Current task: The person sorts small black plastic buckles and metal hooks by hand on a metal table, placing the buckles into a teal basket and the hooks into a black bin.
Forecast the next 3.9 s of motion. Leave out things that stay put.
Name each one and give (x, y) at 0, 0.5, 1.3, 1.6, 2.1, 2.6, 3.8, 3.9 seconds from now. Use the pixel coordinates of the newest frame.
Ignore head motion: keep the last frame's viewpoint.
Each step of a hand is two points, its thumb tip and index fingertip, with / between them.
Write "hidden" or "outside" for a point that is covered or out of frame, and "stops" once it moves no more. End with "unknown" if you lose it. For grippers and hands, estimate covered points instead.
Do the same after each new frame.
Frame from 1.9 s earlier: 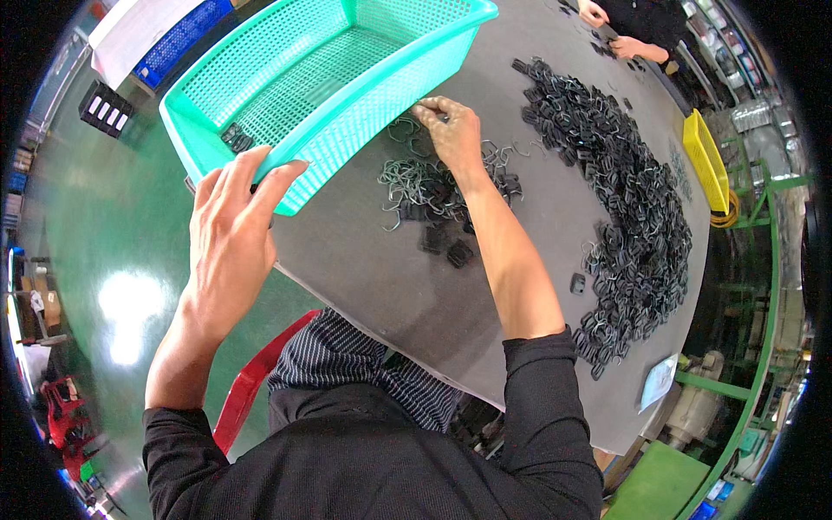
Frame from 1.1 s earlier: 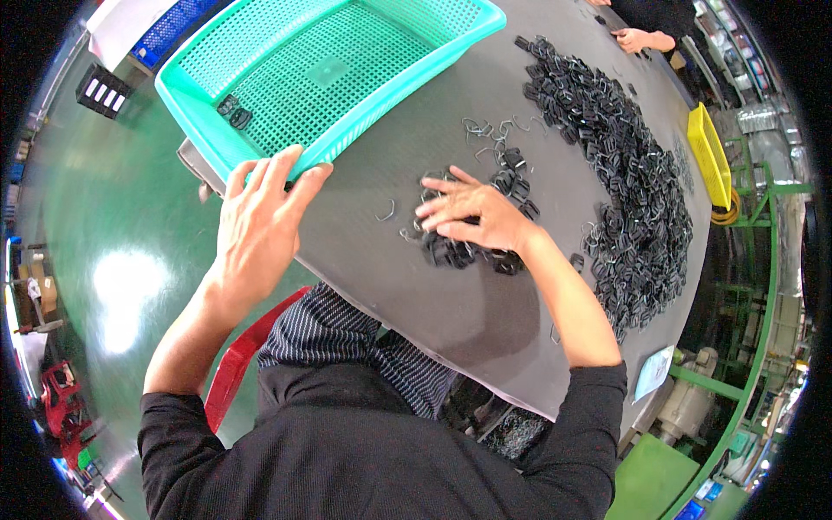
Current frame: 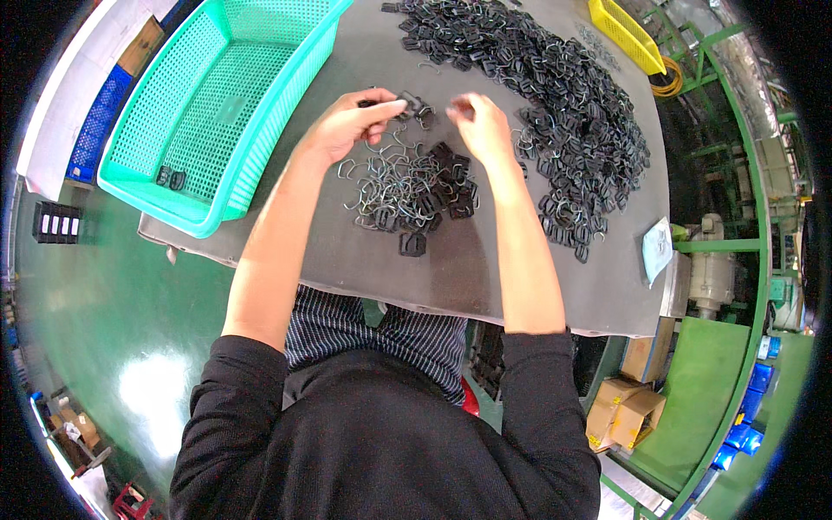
handful of black buckles: (374, 107) (366, 120) (353, 143) (392, 132) (344, 134) hidden (393, 128) (395, 130)
handful of black buckles: hidden (473, 103) (494, 139) (476, 138) (418, 97) (519, 147) (494, 156) (498, 159)
left hand: (398, 104)/(402, 110) (447, 161)/(427, 144) (380, 115)/(380, 128) (417, 144)/(406, 136) (369, 110)/(375, 117) (430, 123)/(412, 121) (417, 97)/(422, 108) (424, 103)/(424, 114)
right hand: (445, 117)/(457, 103) (469, 102)/(468, 98) (492, 133)/(488, 131) (463, 131)/(466, 136) (412, 104)/(422, 101) (522, 119)/(518, 120) (493, 154)/(500, 158) (498, 154)/(505, 159)

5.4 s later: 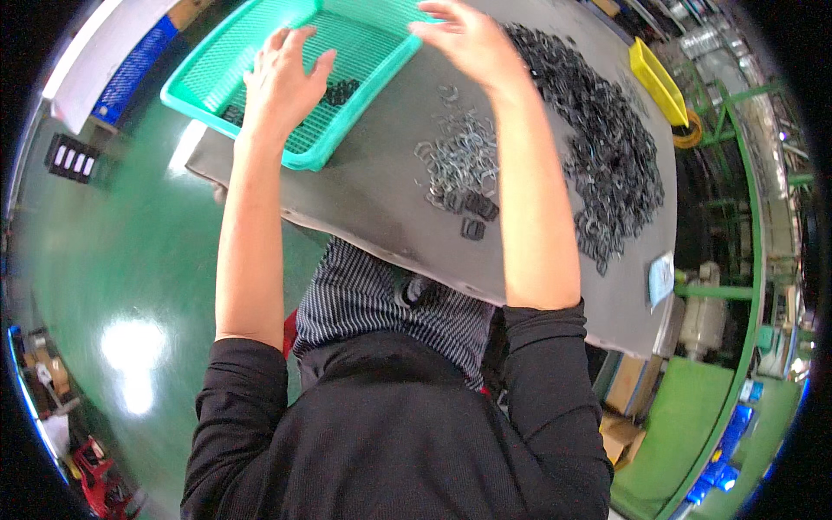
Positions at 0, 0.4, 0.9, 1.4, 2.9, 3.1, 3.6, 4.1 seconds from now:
pile of metal hooks: (462, 159) (462, 159) (462, 159) (462, 159) (462, 159) (462, 159) (456, 156) (457, 188)
handful of black buckles: hidden (486, 203) (435, 154) (447, 171) (503, 178) (507, 172) (329, 48) (327, 89)
handful of black buckles: hidden (509, 172) (536, 170) (545, 187) (563, 189) (562, 184) hidden hidden
left hand: (335, 51)/(321, 33) (488, 207)/(490, 190) (468, 143)/(464, 150) (471, 167)/(467, 170) (512, 192)/(505, 176) (513, 162)/(510, 163) (353, 27)/(355, 35) (437, 236)/(425, 154)
right hand: (419, 32)/(429, 14) (504, 182)/(524, 167) (535, 177)/(536, 166) (552, 187)/(556, 179) (561, 189)/(565, 185) (562, 181)/(565, 175) (475, 117)/(495, 99) (459, 168)/(449, 142)

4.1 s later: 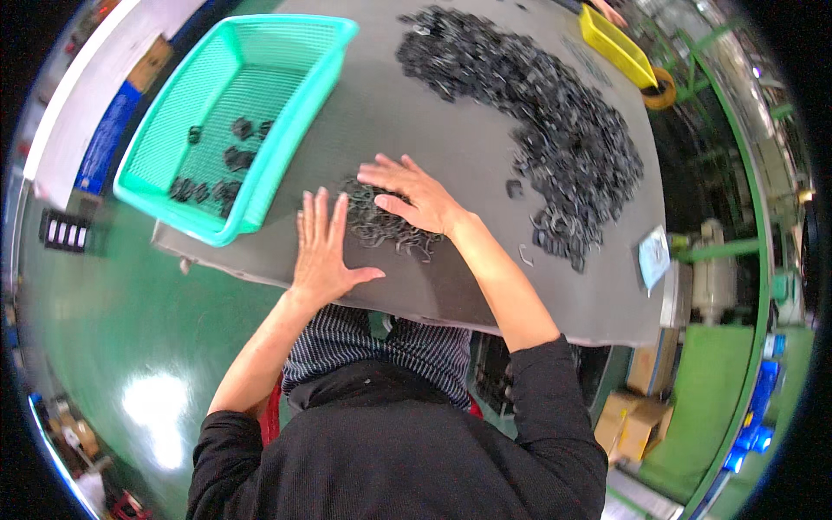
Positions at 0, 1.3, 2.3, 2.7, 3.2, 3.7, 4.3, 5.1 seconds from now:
pile of metal hooks: (387, 218) (590, 288) hidden hidden hidden hidden hidden hidden
clump of buckles and hooks: hidden hidden hidden (564, 189) (564, 189) (462, 184) (450, 204) (475, 190)
left hand: (379, 270)/(344, 194) (572, 312)/(593, 289) (555, 128)/(559, 117) (452, 178)/(460, 174) (533, 154)/(526, 119) (446, 143)/(447, 136) (442, 227)/(445, 209) (427, 167)/(426, 162)
right hand: (384, 198)/(372, 172) (606, 217)/(614, 193) (386, 283)/(386, 247) (574, 325)/(586, 308) (566, 223)/(607, 210) (472, 179)/(486, 148) (464, 209)/(473, 194) (503, 171)/(504, 167)

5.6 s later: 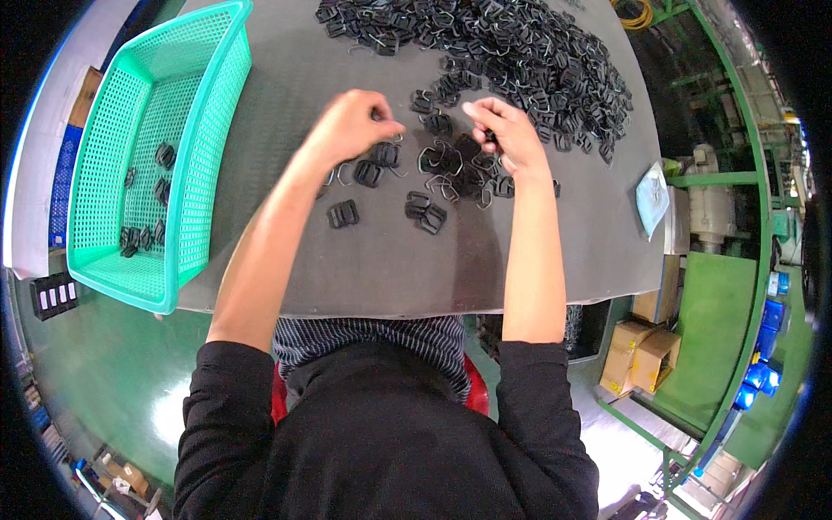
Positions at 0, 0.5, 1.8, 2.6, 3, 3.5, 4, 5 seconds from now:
handful of black buckles: (380, 117) (380, 153) (370, 172) (339, 116) (368, 148) hidden hidden hidden
handful of black buckles: (490, 134) (447, 87) (523, 140) (446, 126) (435, 126) hidden hidden hidden
handful of black buckles: hidden hidden hidden hidden hidden hidden (365, 131) (502, 129)
handful of black buckles: hidden hidden hidden hidden hidden hidden (290, 183) (416, 194)
left hand: (400, 128)/(384, 124) (389, 162)/(368, 152) (385, 185)/(364, 177) (360, 125)/(347, 118) (369, 158)/(356, 147) (128, 193)/(120, 184) (308, 187)/(302, 171) (421, 206)/(403, 186)
right hand: (468, 108)/(470, 112) (439, 98)/(446, 97) (517, 114)/(515, 113) (444, 122)/(455, 114) (427, 124)/(442, 122) (168, 138)/(182, 105) (374, 141)/(376, 119) (493, 138)/(510, 127)

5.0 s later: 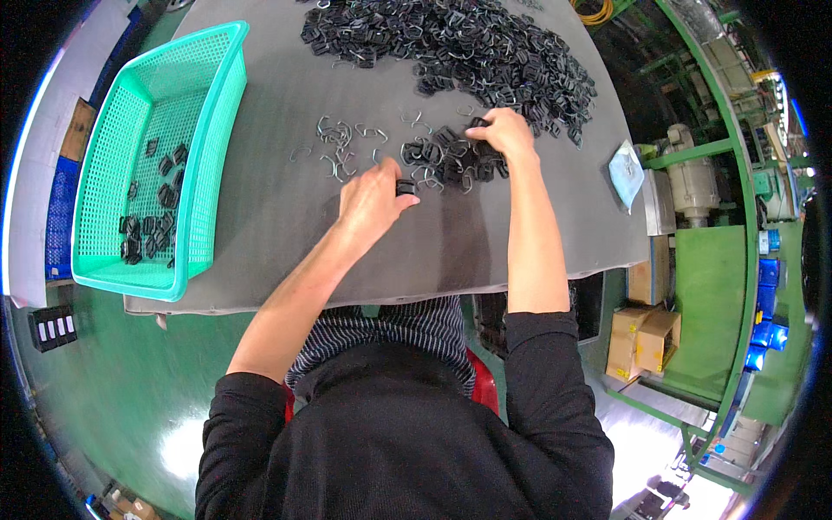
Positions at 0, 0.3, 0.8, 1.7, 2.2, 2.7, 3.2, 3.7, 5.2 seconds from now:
handful of black buckles: (478, 126) (518, 146) (538, 166) (496, 163) (202, 123) hidden hidden hidden hidden
handful of black buckles: (404, 187) (374, 185) (447, 142) (385, 150) (377, 174) (369, 196) (340, 209) (339, 210) (406, 174)
handful of black buckles: hidden hidden hidden hidden hidden hidden (425, 148) (477, 143) (522, 140)
left hand: (410, 198)/(392, 181) (389, 183)/(383, 181) (449, 148)/(435, 133) (400, 156)/(392, 157) (341, 175)/(337, 179) (379, 203)/(357, 187) (350, 205)/(334, 196) (360, 214)/(356, 203) (423, 153)/(429, 153)
right hand: (470, 135)/(485, 125) (502, 120)/(498, 120) (533, 140)/(526, 147) (484, 155)/(490, 162) (197, 115)/(216, 109) (348, 128)/(361, 119) (427, 151)/(438, 145) (466, 147)/(470, 139) (523, 137)/(527, 147)

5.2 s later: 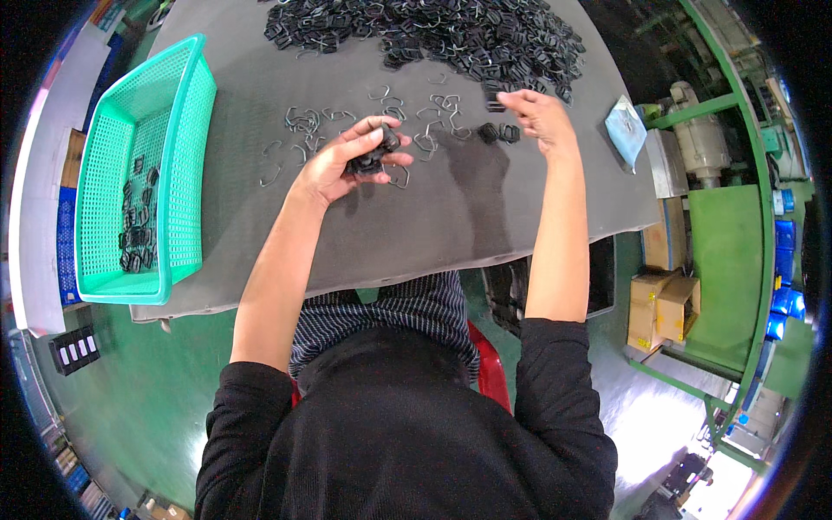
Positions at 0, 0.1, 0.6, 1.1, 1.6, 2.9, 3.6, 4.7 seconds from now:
handful of black buckles: (372, 151) (391, 149) (461, 125) (468, 121) (465, 129) (242, 148) (107, 229) hidden
handful of black buckles: (498, 100) (531, 114) (503, 135) (520, 130) (152, 162) hidden hidden hidden
scattered metal hooks: (325, 130) (325, 130) (325, 130) (325, 130) hidden (328, 129) (379, 150) hidden
left hand: (384, 127)/(394, 126) (415, 122)/(417, 125) (467, 137)/(453, 116) (473, 137)/(464, 110) (461, 142)/(446, 123) (275, 143)/(256, 138) (104, 233)/(96, 221) (319, 112)/(304, 96)
right hand: (499, 96)/(506, 106) (540, 109)/(540, 113) (499, 132)/(510, 135) (517, 126)/(524, 128) (149, 168)/(162, 149) (340, 121)/(341, 93) (356, 129)/(365, 101) (593, 177)/(606, 162)

